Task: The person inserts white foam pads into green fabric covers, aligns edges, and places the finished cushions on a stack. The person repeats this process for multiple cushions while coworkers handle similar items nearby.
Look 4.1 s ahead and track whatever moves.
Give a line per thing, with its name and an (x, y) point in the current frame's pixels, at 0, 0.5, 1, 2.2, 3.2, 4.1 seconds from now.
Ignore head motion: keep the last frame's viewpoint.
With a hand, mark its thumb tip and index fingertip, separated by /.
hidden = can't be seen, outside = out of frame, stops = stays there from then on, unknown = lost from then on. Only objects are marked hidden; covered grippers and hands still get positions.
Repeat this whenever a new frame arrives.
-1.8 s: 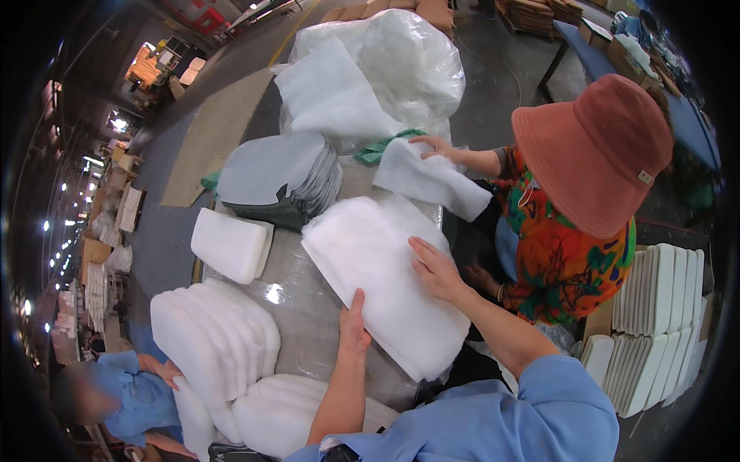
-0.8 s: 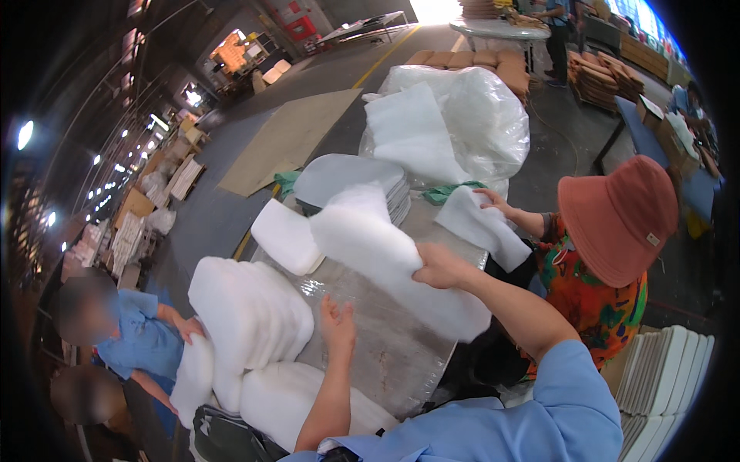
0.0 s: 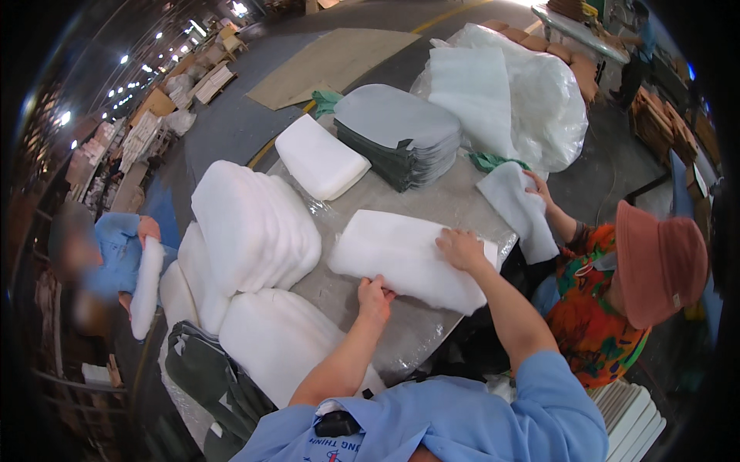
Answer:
white foam pad wrapped in batting: (410, 259) (394, 269) (391, 267) (400, 266) (407, 264) (406, 261)
left hand: (380, 271)/(378, 266) (347, 271)/(347, 271) (377, 278)/(355, 265) (357, 253)/(343, 243) (358, 250)/(348, 240) (378, 263)/(366, 247)
right hand: (437, 242)/(444, 232) (372, 277)/(385, 266) (379, 263)/(388, 263) (357, 225)/(365, 223) (378, 240)/(379, 236) (405, 236)/(400, 226)

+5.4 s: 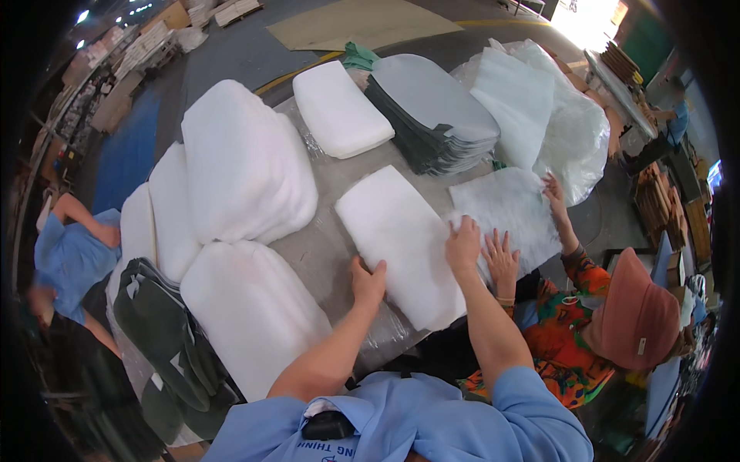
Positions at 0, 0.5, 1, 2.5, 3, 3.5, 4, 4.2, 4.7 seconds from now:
white foam pad wrapped in batting: (404, 245) (412, 230) (414, 228) (401, 231) (419, 216) (440, 241) (447, 251) (453, 257) (442, 249)
left hand: (383, 262)/(360, 255) (389, 236)/(378, 231) (409, 254)/(402, 229) (391, 235)/(412, 225) (400, 214)/(405, 186) (437, 226)/(447, 177) (451, 207)/(463, 202) (468, 209)/(477, 205) (478, 189)/(469, 185)
right hand: (449, 222)/(458, 218) (429, 254)/(432, 242) (433, 261)/(431, 257) (439, 247)/(434, 238) (489, 258)/(506, 244) (475, 234)/(482, 218) (483, 244)/(492, 228) (486, 242)/(498, 225) (497, 213)/(503, 205)

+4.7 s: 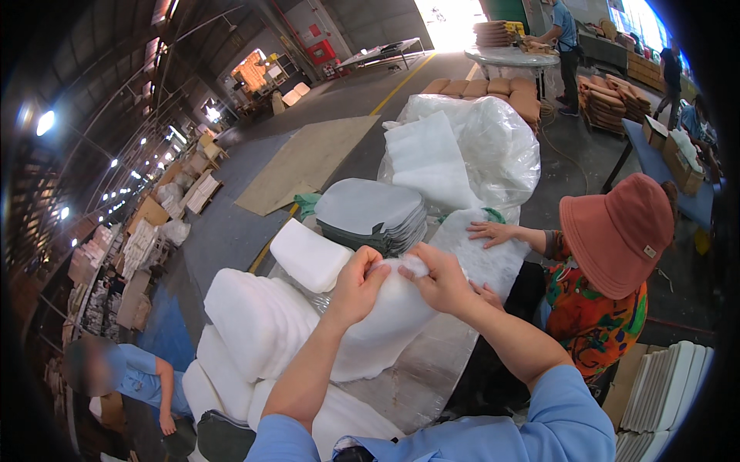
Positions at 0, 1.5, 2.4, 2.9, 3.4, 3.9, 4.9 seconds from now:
white foam pad wrapped in batting: (385, 316) (400, 334) (398, 338) (396, 338) (398, 339) (396, 339) (403, 334)
left hand: (387, 267)/(380, 268) (453, 351)/(439, 320) (456, 355)/(439, 315) (455, 358)/(435, 313) (454, 360)/(431, 312) (457, 362)/(434, 313) (400, 346)/(404, 342)
right hand: (406, 273)/(408, 264) (444, 333)/(440, 335) (432, 339)/(434, 336) (455, 300)/(448, 294) (426, 341)/(425, 340) (421, 340)/(420, 336) (436, 318)/(440, 306)

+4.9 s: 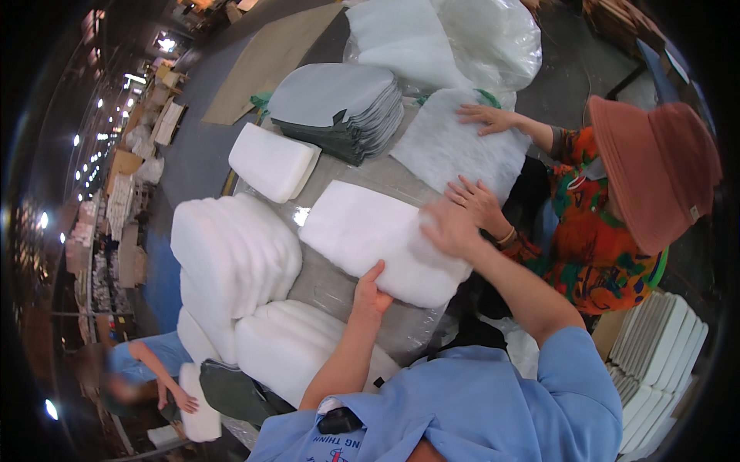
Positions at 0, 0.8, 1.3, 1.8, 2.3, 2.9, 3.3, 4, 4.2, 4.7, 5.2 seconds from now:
white foam pad wrapped in batting: (384, 243) (386, 233) (381, 232) (387, 227) (381, 235) (385, 231) (381, 234) (385, 231) stops
left hand: (381, 259)/(386, 252) (390, 252)/(393, 247) (365, 253)/(390, 244) (377, 246)/(399, 245) (350, 254)/(337, 253) (346, 236)/(333, 224) (342, 240)/(327, 227) unknown
right hand: (420, 226)/(425, 210) (405, 260)/(403, 248) (383, 249)/(380, 235) (363, 237)/(365, 229) (340, 233)/(330, 224) (361, 229)/(356, 230) (386, 233)/(381, 234) (399, 247)/(393, 245) (431, 246)/(430, 245) (444, 253)/(443, 249) (420, 194)/(418, 186)

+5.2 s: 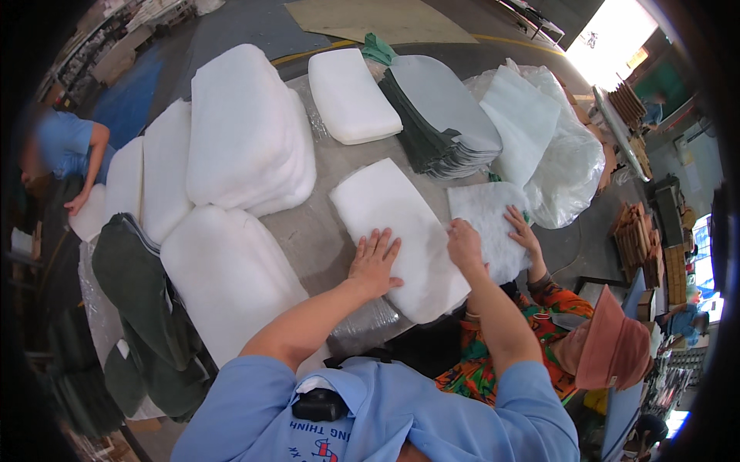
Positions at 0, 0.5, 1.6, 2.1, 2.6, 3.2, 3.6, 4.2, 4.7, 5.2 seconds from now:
white foam pad wrapped in batting: (399, 237) (397, 237) (403, 240) (415, 250) (450, 185) (383, 246) (360, 261) (367, 260) (378, 246) (397, 247)
small tuft of white batting: hidden hidden (453, 322) hidden hidden (447, 363) (467, 261) (417, 217) hidden hidden
left hand: (403, 280)/(396, 238) (402, 273)/(395, 235) (380, 303)/(415, 275) (381, 273)/(420, 275) (414, 171)/(433, 148) (360, 207)/(368, 193) (336, 217)/(336, 205) (370, 190)/(366, 187) (375, 173)/(372, 183) (388, 170)/(381, 183)
right hand: (442, 234)/(444, 227) (441, 252)/(448, 252) (454, 311)/(460, 305) (465, 405)/(460, 407) (457, 451)/(463, 453) (444, 370)/(451, 366) (461, 255)/(469, 247) (386, 195)/(397, 189) (406, 178)/(409, 183) (426, 181)/(424, 190)

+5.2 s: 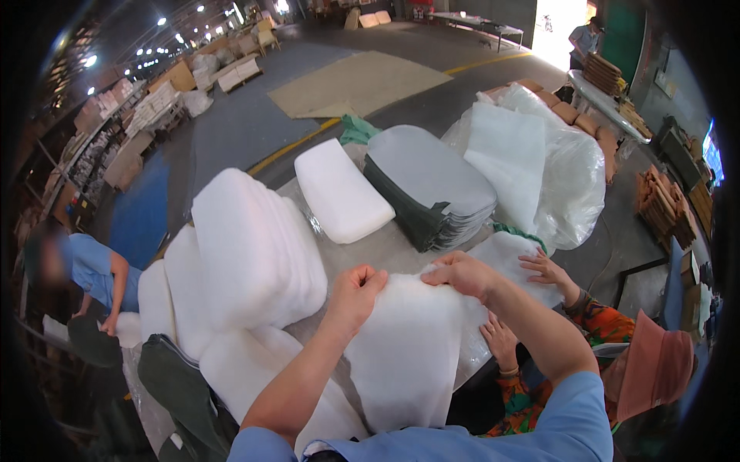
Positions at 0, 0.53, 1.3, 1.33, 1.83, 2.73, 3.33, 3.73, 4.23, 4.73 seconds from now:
white foam pad wrapped in batting: (405, 344) (413, 336) (389, 378) (389, 378) (389, 384) (387, 386) (380, 383) (363, 392) (361, 390) (387, 346)
left hand: (383, 273)/(379, 288) (366, 283)/(363, 280) (382, 377)/(378, 359) (380, 378)/(376, 359) (371, 382)/(371, 364) (354, 377)/(351, 327) (357, 391)/(314, 352) (360, 418)/(251, 390) (361, 418)/(265, 371) (348, 321)/(307, 278)
right hand: (420, 276)/(421, 284) (434, 299)/(435, 302) (391, 357)/(417, 361) (389, 359)/(415, 362) (421, 275)/(434, 280) (413, 311)/(412, 312) (362, 339)/(362, 337) (350, 329)/(353, 325) (342, 347)/(345, 340) (426, 275)/(416, 272)

